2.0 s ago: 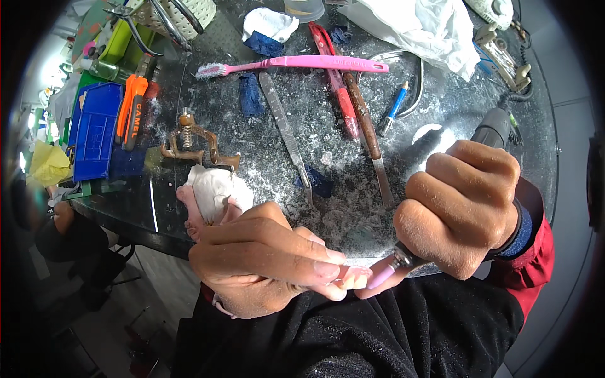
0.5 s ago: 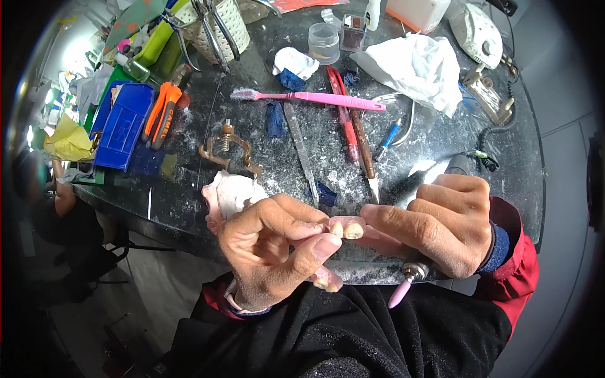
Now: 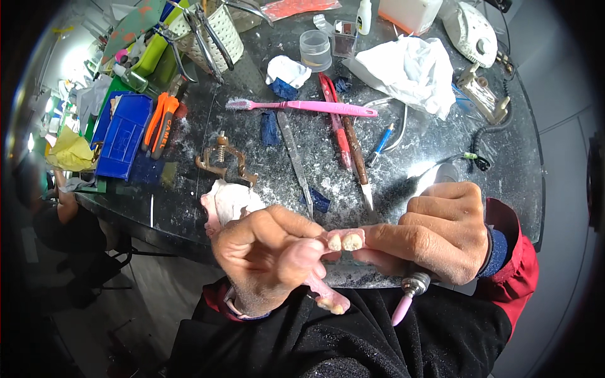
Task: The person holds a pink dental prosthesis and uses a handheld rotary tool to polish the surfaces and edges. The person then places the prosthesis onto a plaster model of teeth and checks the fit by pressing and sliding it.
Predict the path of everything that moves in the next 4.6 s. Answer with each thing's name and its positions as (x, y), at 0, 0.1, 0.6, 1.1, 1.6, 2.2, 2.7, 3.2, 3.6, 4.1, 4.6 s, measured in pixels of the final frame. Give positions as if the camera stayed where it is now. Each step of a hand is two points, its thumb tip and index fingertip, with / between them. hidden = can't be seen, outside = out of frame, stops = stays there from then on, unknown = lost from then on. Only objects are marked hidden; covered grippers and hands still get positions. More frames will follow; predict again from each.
pink partial denture: (329, 243) (306, 270) (303, 290) (323, 293) (329, 285) (338, 283) (341, 279) (342, 279) (345, 273) (312, 235) (346, 265)
rotary handpiece with pink bur: (416, 282) (423, 283) (406, 253) (390, 245) (389, 245) (388, 245) (387, 247) (389, 250) (387, 242) (416, 255) (389, 259)
left hand: (304, 238)/(292, 254) (298, 236)/(280, 233) (339, 278)/(319, 245) (336, 285)/(329, 260) (345, 274)/(335, 255) (347, 270)/(341, 247) (346, 265)/(341, 243) (350, 262)/(334, 247) (354, 264)/(335, 249) (333, 269)/(330, 213) (339, 263)/(348, 228)
right hand: (364, 247)/(370, 227) (362, 251)/(370, 230) (355, 267)/(411, 226) (353, 258)/(412, 227) unknown

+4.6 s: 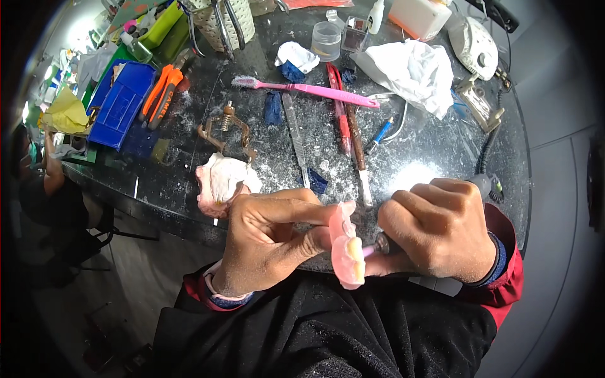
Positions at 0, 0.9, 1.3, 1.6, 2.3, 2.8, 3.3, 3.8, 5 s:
pink partial denture: (344, 246) (313, 211) (348, 234) (353, 211) (370, 211) (294, 318) (278, 286) (268, 317) (274, 288)
rotary handpiece with pink bur: (385, 244) (409, 250) (411, 247) (403, 227) (407, 224) (374, 277) (337, 322) (331, 336) (348, 324)
plaster teeth model on metal articulator: (227, 182) (227, 182) (227, 182) (227, 182) (218, 200) (283, 283) (270, 294) (264, 306) (270, 292)
left hand: (337, 242)/(347, 207) (332, 229)/(340, 198) (349, 236)/(342, 223) (234, 240)/(208, 219) (249, 228)/(199, 165) (242, 267)/(297, 241) (266, 313)/(282, 260) (258, 319)/(273, 287) (245, 311)/(253, 247)
right hand: (356, 270)/(405, 226) (354, 265)/(393, 218) (380, 235)/(376, 206) (383, 197)/(377, 182) (386, 187)/(386, 176) (323, 313)/(340, 311) (299, 306)/(307, 293) (287, 347)/(291, 283) (295, 329)/(305, 267)

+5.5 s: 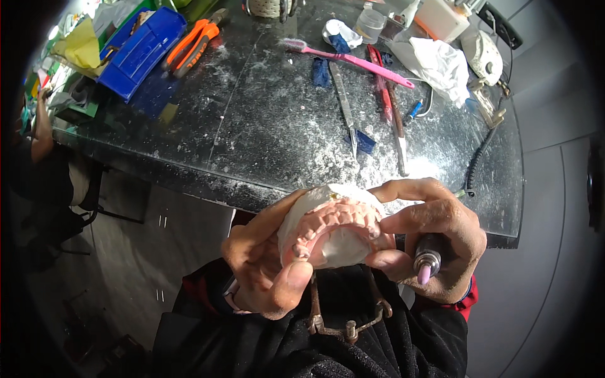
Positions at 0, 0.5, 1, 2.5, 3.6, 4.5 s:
pink partial denture: (331, 230) (324, 235) (322, 240) (344, 170) (323, 196) (321, 201)
rotary handpiece with pink bur: (428, 258) (425, 270) (436, 259) (428, 254) (421, 259) (426, 261)
plaster teeth model on metal articulator: (335, 230) (335, 214) (335, 215) (340, 200) (321, 219) (329, 225)
left hand: (298, 266)/(304, 193) (287, 268)/(299, 184) (332, 250)/(308, 182) (281, 199)/(313, 146) (276, 248)/(301, 164) (280, 256)/(303, 163)
right hand: (359, 270)/(390, 221) (360, 261)/(378, 215) (361, 257)/(408, 208) (357, 261)/(396, 189) (347, 270)/(373, 202) (352, 276)/(381, 206)

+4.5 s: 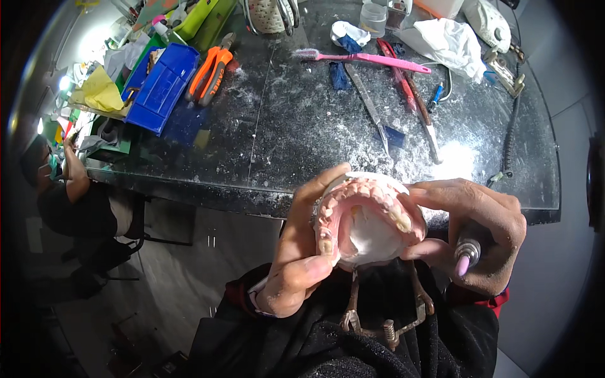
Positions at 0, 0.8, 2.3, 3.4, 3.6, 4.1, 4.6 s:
pink partial denture: (356, 201) (367, 185) (329, 221) (363, 260) (363, 271) (358, 258) (383, 225)
rotary handpiece with pink bur: (469, 248) hidden (510, 63) stops
plaster teeth model on metal articulator: (366, 223) (373, 212) (332, 240) (353, 277) (343, 287) (350, 262) (364, 239)
left hand: (323, 259)/(335, 168) (344, 236)/(341, 157) (308, 267)/(308, 181) (337, 303)/(332, 212) (332, 274)/(364, 225) (381, 279)/(380, 233) (382, 247)/(386, 199)
right hand: (393, 271)/(414, 198) (503, 23)/outside (519, 75)/(517, 31) (377, 299)/(360, 233) (379, 325)/(375, 256) (383, 306)/(382, 242) (387, 290)/(393, 216)

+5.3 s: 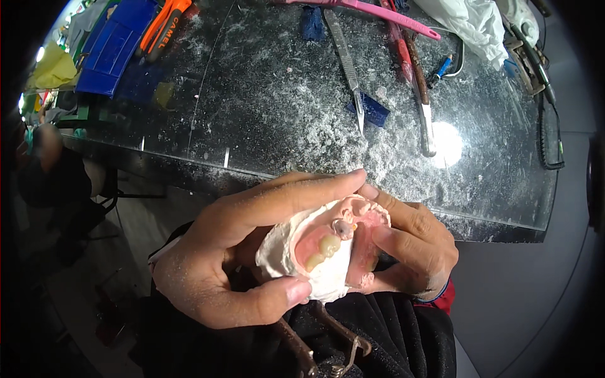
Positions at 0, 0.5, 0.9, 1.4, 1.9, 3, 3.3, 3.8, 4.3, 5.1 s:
pink partial denture: (359, 232) (366, 234) (359, 217) (311, 116) (315, 122) (303, 154) (300, 150) (300, 153) (300, 149) (297, 149)
plaster teeth model on metal articulator: (323, 249) (324, 251) (318, 231) (307, 148) (316, 146) (312, 153) (307, 149) (307, 153) (309, 148) (303, 152)
short blue pencil: (441, 70) (441, 70) (441, 70) (441, 70) hidden (326, 117) (325, 120) (326, 125) (325, 98) (305, 108)
left hand: (284, 288)/(343, 174) (289, 296)/(343, 172) (278, 275)/(339, 154) (291, 168)/(286, 95) (321, 202)/(289, 101) (325, 219)/(275, 119) (323, 229)/(276, 107) (327, 229)/(277, 111) (327, 229)/(274, 107) (319, 225)/(272, 117)
right hand: (341, 279)/(363, 233) (346, 283)/(396, 213) (355, 286)/(437, 174) (469, 93)/(449, 72) (462, 92)/(449, 74) (350, 161)/(329, 112) (342, 159)/(335, 124) (344, 162)/(338, 130) (337, 126)/(343, 107) (324, 148)/(317, 118)

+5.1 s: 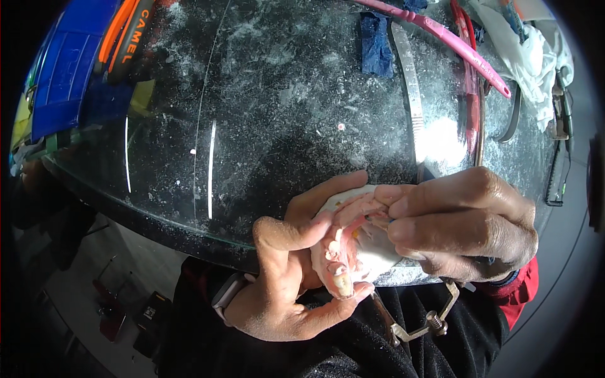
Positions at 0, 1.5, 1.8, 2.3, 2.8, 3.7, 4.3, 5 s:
pink partial denture: (350, 233) (351, 235) (352, 238) (355, 234) (343, 220) (351, 245) (339, 280) (356, 279)
plaster teeth model on metal articulator: (357, 239) (358, 240) (358, 241) (362, 241) (360, 238) (362, 270) (362, 271) (373, 281)
short blue pencil: (386, 222) (390, 228) (385, 231) (413, 228) (440, 177) (469, 98) stops
left hand: (363, 298)/(333, 216) (363, 299)/(329, 222) (362, 296)/(331, 225) (359, 295)/(333, 218) (357, 290)/(326, 217) (376, 301)/(338, 263) (398, 287)/(306, 298) (399, 287)/(326, 325)
right hand: (395, 261)/(399, 236) (388, 246)/(395, 239) (379, 252)/(395, 239) (401, 246)/(407, 240) (419, 171)/(449, 105) (402, 248)/(413, 221) (376, 323)/(405, 323) (406, 291)/(451, 280)

